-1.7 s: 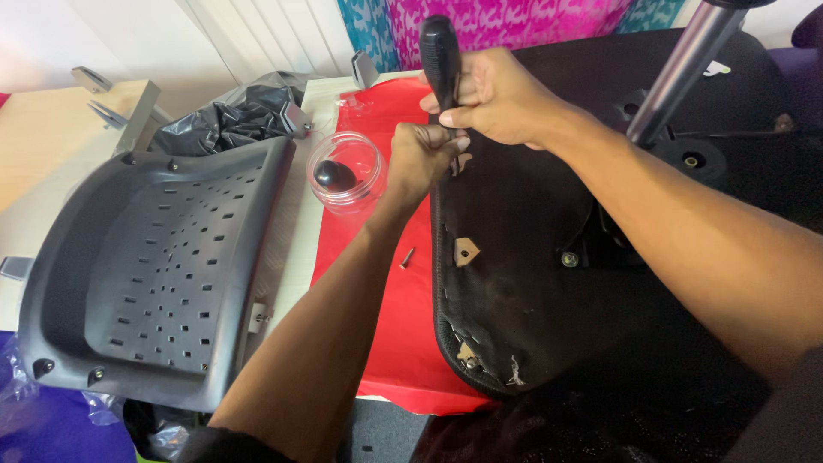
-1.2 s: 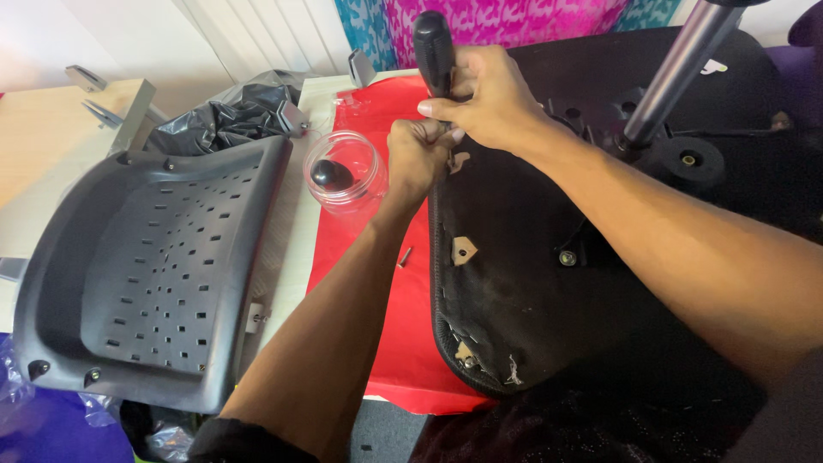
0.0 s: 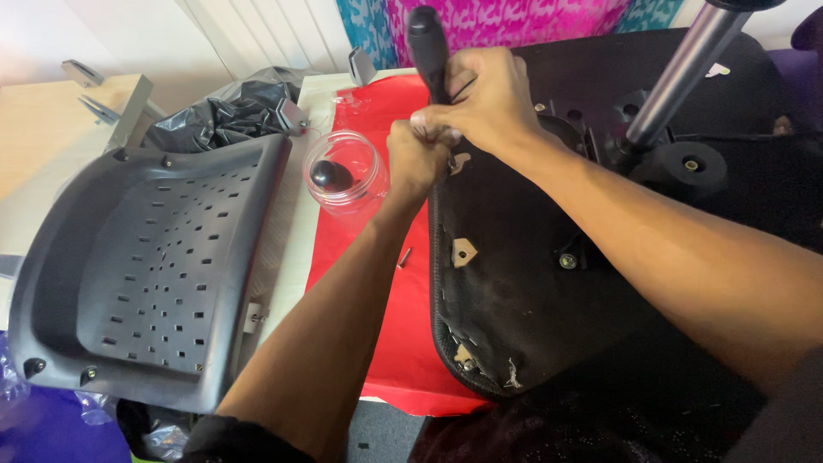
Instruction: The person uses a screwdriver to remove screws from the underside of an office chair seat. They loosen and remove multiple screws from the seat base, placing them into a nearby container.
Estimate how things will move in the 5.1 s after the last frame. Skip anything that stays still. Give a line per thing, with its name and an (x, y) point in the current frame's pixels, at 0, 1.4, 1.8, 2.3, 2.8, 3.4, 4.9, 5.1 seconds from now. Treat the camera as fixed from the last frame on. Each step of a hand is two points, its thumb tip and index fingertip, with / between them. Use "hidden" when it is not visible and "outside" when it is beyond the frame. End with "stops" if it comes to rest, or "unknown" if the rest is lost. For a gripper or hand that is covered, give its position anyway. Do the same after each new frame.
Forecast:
black-handled screwdriver: (433, 71) (443, 70) (452, 68) (458, 74) (471, 71) (466, 68) (441, 72) (433, 82)
left hand: (454, 131)/(450, 136) (462, 133)/(460, 146) (465, 135)/(464, 140) (459, 138)/(459, 151) (466, 141)/(466, 140) (467, 131)/(446, 143) (465, 131)/(462, 150) (463, 137)/(461, 148)
right hand: (425, 117)/(447, 91) (437, 107)/(455, 95) (456, 112)/(430, 77) (430, 108)/(444, 88) (450, 120)/(432, 86) (434, 105)/(449, 88) (432, 116)/(438, 99) (441, 127)/(419, 98)

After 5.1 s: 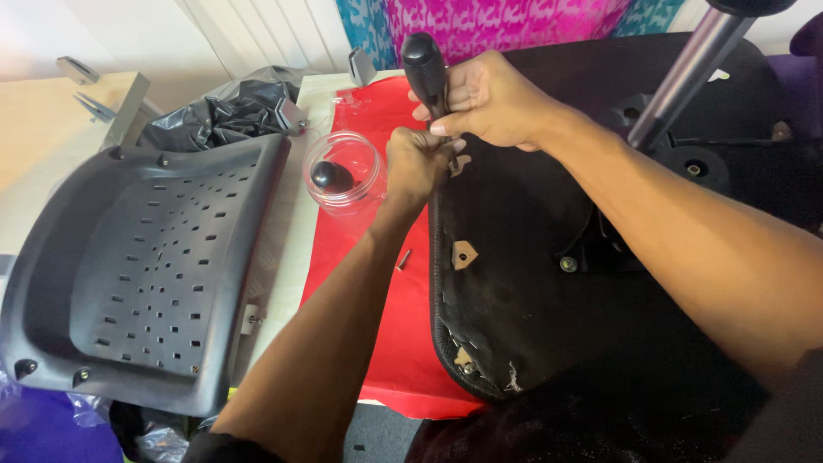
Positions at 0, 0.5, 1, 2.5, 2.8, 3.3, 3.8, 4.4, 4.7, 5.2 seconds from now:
black-handled screwdriver: (431, 87) (426, 80) (430, 76) (462, 70) (454, 76) (447, 68) stops
left hand: (460, 142)/(458, 152) (457, 133)/(444, 162) (456, 136)/(457, 145) (464, 136)/(464, 139) (464, 145)/(465, 144) (464, 135)/(464, 138) (459, 138)/(454, 140) (462, 138)/(459, 136) (463, 134)/(462, 135) (466, 137)/(465, 132)
right hand: (439, 132)/(417, 102) (424, 118)/(435, 96) (433, 118)/(439, 108) (436, 115)/(448, 84) (451, 130)/(426, 94) (442, 111)/(453, 96) (432, 122)/(432, 85) (445, 118)/(428, 88) (427, 118)/(440, 95) (429, 114)/(445, 96)

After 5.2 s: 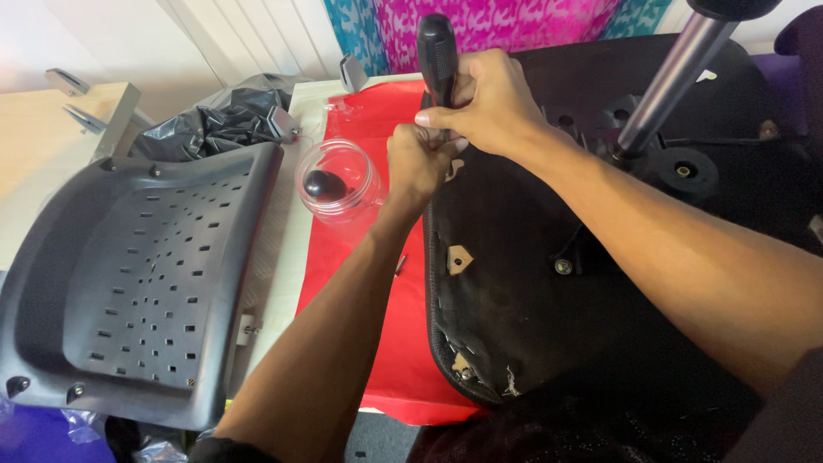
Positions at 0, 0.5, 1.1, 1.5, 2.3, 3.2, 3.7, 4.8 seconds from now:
black-handled screwdriver: (440, 75) (435, 70) (444, 70) (440, 72) (431, 79) (449, 75) (462, 69) (452, 70)
left hand: (463, 140)/(462, 135) (459, 138)/(460, 138) (463, 135)/(460, 141) (463, 140)/(459, 137) (458, 144)/(457, 140) (454, 143)/(452, 156) (466, 141)/(459, 148) (462, 141)/(458, 137)
right hand: (425, 118)/(442, 100) (431, 115)/(456, 101) (449, 111)/(421, 69) (432, 122)/(436, 95) (429, 129)/(450, 117) (424, 116)/(435, 99) (442, 117)/(432, 89) (435, 118)/(447, 90)

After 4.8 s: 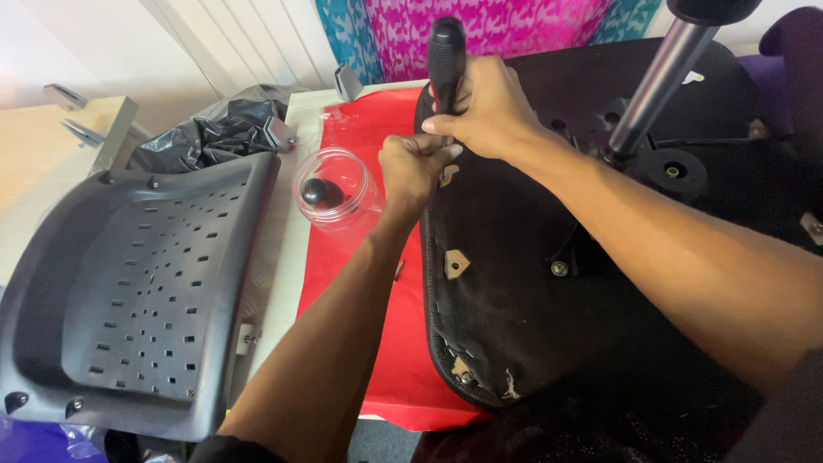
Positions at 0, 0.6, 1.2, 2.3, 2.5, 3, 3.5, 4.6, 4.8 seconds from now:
black-handled screwdriver: (445, 77) (433, 81) (428, 80) (431, 81) (430, 87) (433, 84) (436, 91) (457, 87) (452, 84)
left hand: (457, 147)/(453, 142) (454, 145)/(453, 142) (450, 145)/(449, 139) (448, 145)/(449, 151) (453, 148)/(453, 152) (453, 146)/(452, 158) (455, 151)/(450, 164) (460, 148)/(458, 156) (456, 146)/(456, 146)
right hand: (429, 124)/(440, 97) (426, 126)/(426, 96) (428, 127)/(437, 100) (427, 127)/(411, 88) (436, 134)/(412, 100) (426, 137)/(443, 116) (444, 144)/(420, 111) (443, 135)/(430, 115) (434, 130)/(436, 109)

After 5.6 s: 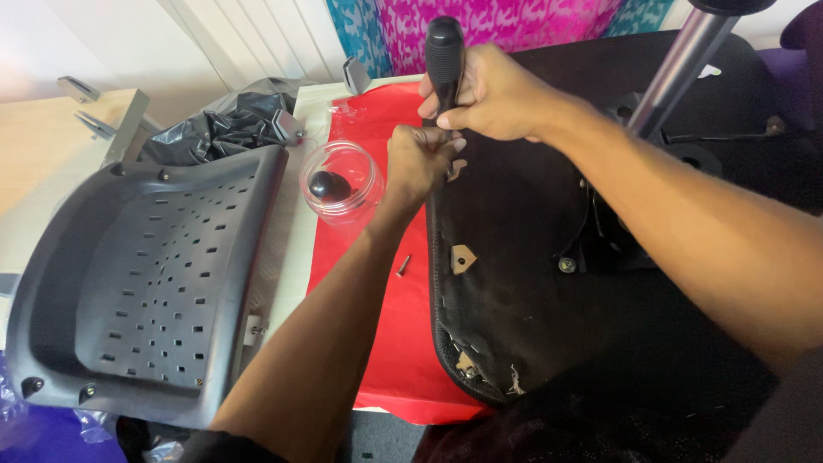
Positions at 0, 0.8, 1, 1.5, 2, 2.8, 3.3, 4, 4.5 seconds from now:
black-handled screwdriver: (445, 77) (452, 88) (452, 87) (430, 86) (446, 81) (448, 83) (451, 78) (450, 74) (437, 78)
left hand: (459, 143)/(459, 148) (459, 151)/(459, 158) (462, 149)/(460, 158) (446, 148)/(443, 167) (461, 145)/(455, 154) (459, 147)/(459, 149) (456, 144)/(454, 157) (462, 145)/(459, 142) (460, 144)/(454, 144)
right hand: (444, 125)/(427, 94) (445, 136)/(429, 107) (448, 137)/(424, 105) (427, 126)/(429, 104) (448, 125)/(420, 93) (446, 132)/(423, 108) (427, 123)/(442, 94) (428, 126)/(432, 98) (433, 128)/(434, 104)

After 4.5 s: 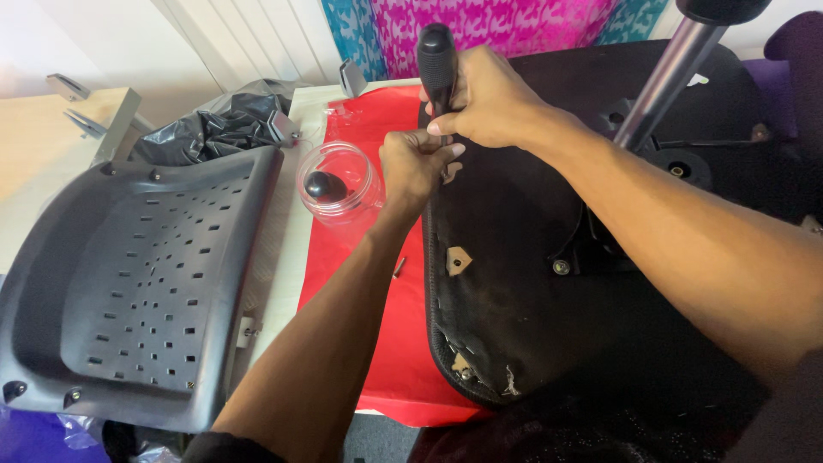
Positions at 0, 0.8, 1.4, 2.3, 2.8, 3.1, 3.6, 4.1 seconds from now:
left hand: (460, 146)/(453, 146) (459, 142)/(457, 140) (460, 141)/(456, 138) (459, 135)/(437, 164) (459, 134)/(444, 163) (462, 137)/(452, 162) stops

